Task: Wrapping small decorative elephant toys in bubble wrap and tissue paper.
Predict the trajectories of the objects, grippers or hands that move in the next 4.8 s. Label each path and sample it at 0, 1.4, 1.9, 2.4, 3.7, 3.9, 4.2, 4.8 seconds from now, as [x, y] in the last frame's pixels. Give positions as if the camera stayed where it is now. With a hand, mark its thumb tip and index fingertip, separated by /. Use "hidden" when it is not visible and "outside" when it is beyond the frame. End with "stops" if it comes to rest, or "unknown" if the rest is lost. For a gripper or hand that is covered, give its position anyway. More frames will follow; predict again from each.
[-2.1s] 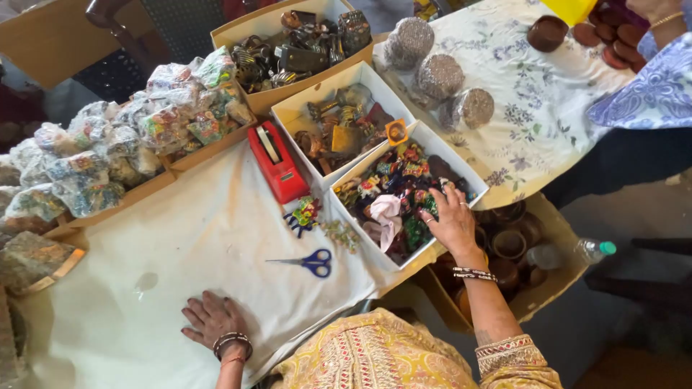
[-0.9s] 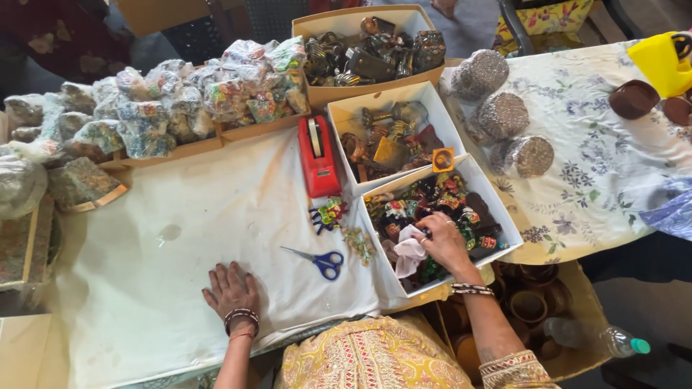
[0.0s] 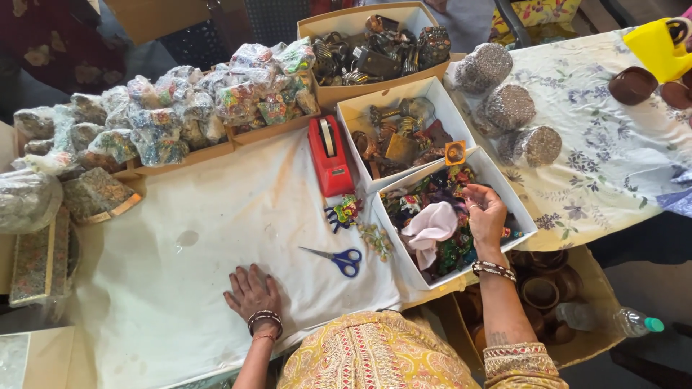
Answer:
purple painted elephant figurine: hidden [423, 223] [393, 214] [217, 302] stops
pale pink cloth: [430, 230] [430, 230] [430, 230] [430, 230] [347, 254] [314, 276] [293, 283] [297, 288]
left hand: [268, 278]/[252, 265] [272, 283]/[254, 269] [271, 287]/[255, 271] [270, 287]/[261, 273] [312, 267]/[332, 259] [311, 280]/[322, 270] [292, 293]/[296, 276] [288, 294]/[275, 269]
right hand: [466, 197]/[468, 186] [437, 224]/[443, 201] [443, 205]/[452, 188] [324, 252]/[319, 236] [335, 267]/[329, 256] [312, 279]/[308, 265] [306, 307]/[297, 284] [293, 298]/[286, 289]

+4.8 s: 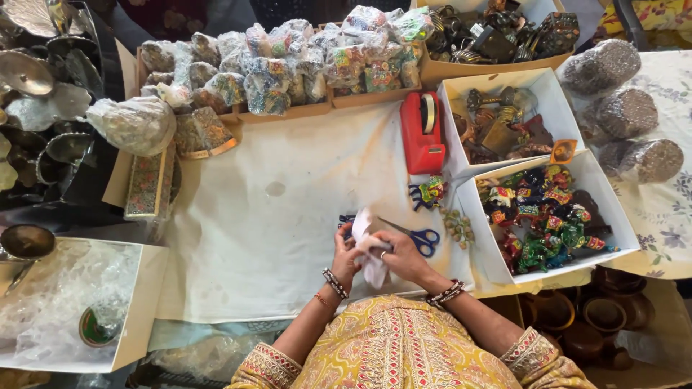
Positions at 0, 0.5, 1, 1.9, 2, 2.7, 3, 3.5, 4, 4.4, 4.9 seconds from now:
purple painted elephant figurine: [346, 223] [346, 223] [349, 237] [333, 245] [323, 244] [327, 238] [320, 236] [329, 239] [338, 242] [325, 245] [325, 232]
pale pink cloth: [369, 246] [349, 240] [369, 258] [317, 223] [317, 223] [322, 218] [317, 218] [322, 219] [337, 213] [312, 221] [334, 218]
left hand: [363, 249]/[352, 225] [349, 240]/[364, 241] [357, 253]/[359, 218] [319, 221]/[340, 224] [307, 216]/[333, 215] [310, 214]/[329, 216] [303, 212]/[333, 210] [311, 213]/[329, 213] [318, 221]/[334, 224] [307, 215]/[328, 216] [297, 209]/[313, 217]
right hand: [374, 252]/[368, 244] [343, 264]/[337, 232] [357, 279]/[358, 251] [327, 220]/[328, 221] [322, 226]/[322, 217] [325, 222]/[325, 216] [317, 225]/[315, 214] [321, 228]/[322, 214] [344, 207]/[339, 205] [314, 218]/[317, 214] [338, 220]/[332, 214]

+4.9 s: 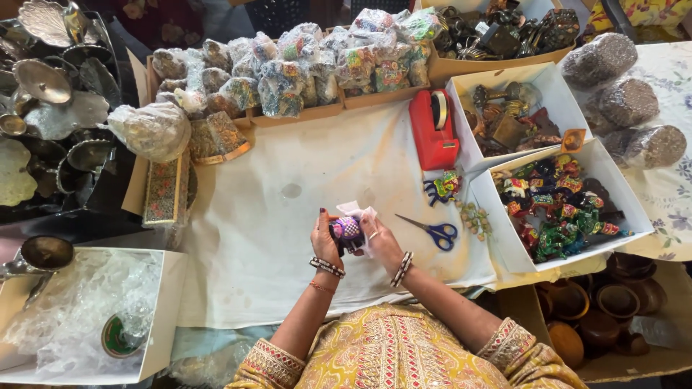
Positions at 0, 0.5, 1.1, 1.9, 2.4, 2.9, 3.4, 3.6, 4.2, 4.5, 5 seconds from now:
purple painted elephant figurine: [347, 233] [343, 240] [353, 240] [369, 241] [352, 250] [338, 239] [351, 243] [355, 252] [357, 244] [365, 245] [355, 226]
pale pink cloth: [359, 218] [360, 234] [341, 239] [382, 204] [344, 229] [375, 233] [380, 213] [357, 229] [371, 228] [376, 230] [369, 231]
left hand: [320, 211]/[335, 219] [317, 227]/[335, 229] [348, 228]/[365, 226] [354, 226]/[363, 233] [344, 227]/[352, 231] [320, 223]/[333, 232] [338, 225]/[348, 235] [347, 228]/[359, 237] [346, 224]/[355, 233] [351, 226]/[359, 236] [336, 219]/[344, 228]
right hand: [363, 220]/[355, 215] [358, 242]/[364, 230] [345, 247]/[344, 239] [382, 202]/[383, 200] [354, 232]/[352, 222] [376, 253]/[372, 237] [378, 219]/[378, 213] [360, 232]/[359, 225] [375, 227]/[373, 228] [382, 216]/[381, 226] [366, 240]/[372, 234]

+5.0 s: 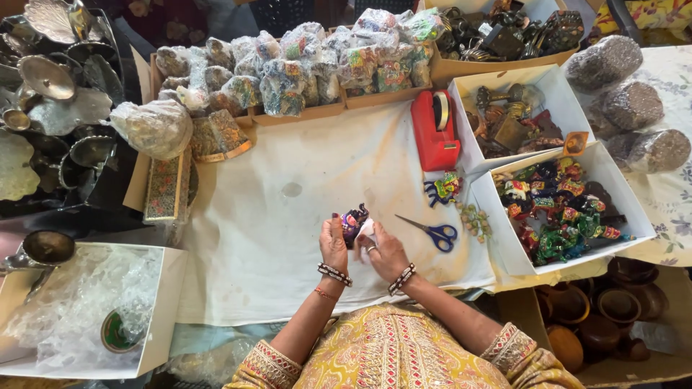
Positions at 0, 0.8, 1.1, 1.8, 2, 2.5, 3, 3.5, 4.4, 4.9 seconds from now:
purple painted elephant figurine: [353, 225] [353, 233] [353, 235] [354, 235] [358, 235] [351, 234] [356, 241] [369, 262] [366, 241] [370, 240]
pale pink cloth: [367, 230] [369, 231] [370, 234] [370, 236] [380, 233] [374, 238] [386, 222] [379, 222] [395, 217] [391, 216]
left hand: [334, 217]/[342, 226] [341, 217]/[352, 215] [347, 221]/[354, 219] [354, 223]/[359, 223] [356, 224]/[359, 221] [357, 224]/[351, 226] [341, 219]/[362, 221] [362, 233]/[376, 227] [351, 224]/[363, 219] [371, 235]/[369, 227]
right hand: [363, 238]/[369, 232] [370, 235]/[366, 230] [367, 240]/[372, 231] [366, 237]/[370, 230] [382, 220]/[372, 231] [364, 238]/[368, 238] [384, 221]/[377, 217] [384, 213]/[366, 223] [416, 201]/[391, 203] [383, 216]/[381, 220]

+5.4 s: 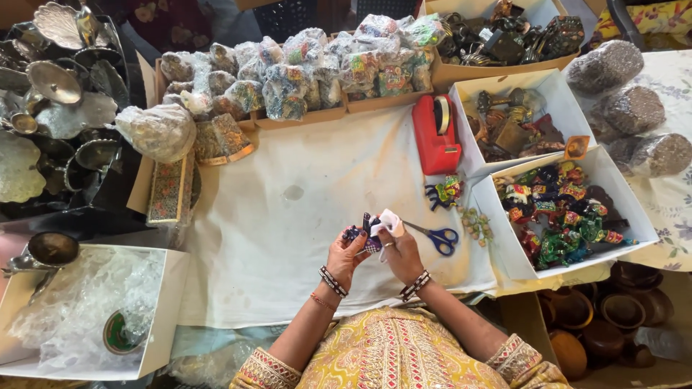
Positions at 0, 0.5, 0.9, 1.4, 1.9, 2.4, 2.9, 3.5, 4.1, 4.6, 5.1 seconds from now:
purple painted elephant figurine: [364, 236] [367, 233] [350, 222] [352, 225] [360, 233] [381, 248] [387, 256] [348, 213] [337, 204] stops
pale pink cloth: [388, 225] [407, 220] [396, 244] [396, 243] [417, 224] [390, 231] [400, 249] [404, 243] [406, 242] stops
left hand: [362, 234]/[362, 230] [370, 243]/[365, 229] [356, 229]/[352, 216] [355, 240]/[344, 213] [368, 245]/[357, 226] [382, 262]/[386, 234] [384, 270]/[392, 242] [355, 221]/[344, 203] [342, 220]/[319, 188] [328, 250]/[309, 225] [331, 248]/[313, 224]
right hand: [382, 227]/[378, 219] [408, 209]/[397, 213] [394, 240]/[394, 241] [393, 240]/[393, 239] [407, 223]/[406, 227] [387, 230]/[384, 236] [396, 243]/[388, 251] [398, 234]/[401, 235] [400, 234]/[400, 235] stops

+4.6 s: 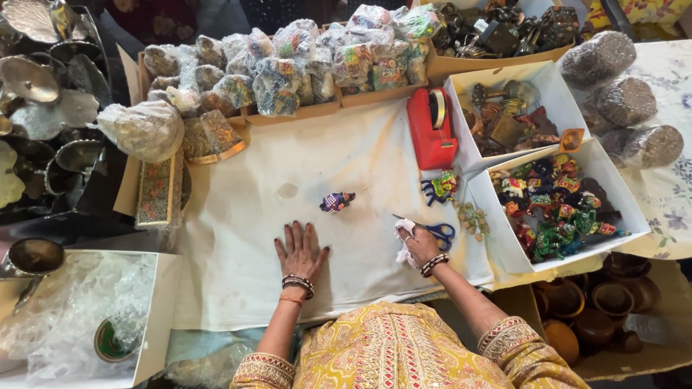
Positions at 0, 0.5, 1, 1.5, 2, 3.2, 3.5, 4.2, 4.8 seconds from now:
pale pink cloth: [405, 239] [409, 236] [440, 185] [444, 177] [447, 198] [399, 230] [396, 206] [409, 214] [409, 207]
red and green painted elephant figurine: [446, 184] [446, 184] [447, 184] [434, 178] [416, 224] [402, 225] [398, 225] [391, 208] [385, 206]
left hand: [327, 249]/[307, 223] [330, 247]/[312, 222] [331, 245]/[314, 229] [365, 253]/[354, 239] [416, 230]/[407, 217] [383, 227]/[381, 221] [405, 232]/[399, 218] [390, 215]/[384, 200] [388, 213]/[382, 198]
right hand: [400, 229]/[399, 230] [404, 228]/[401, 229] [445, 193]/[448, 174] [441, 181]/[449, 167] [440, 204]/[431, 200] [401, 217]/[392, 211] [392, 201]/[381, 208] [409, 213]/[407, 195] [411, 203]/[406, 190]

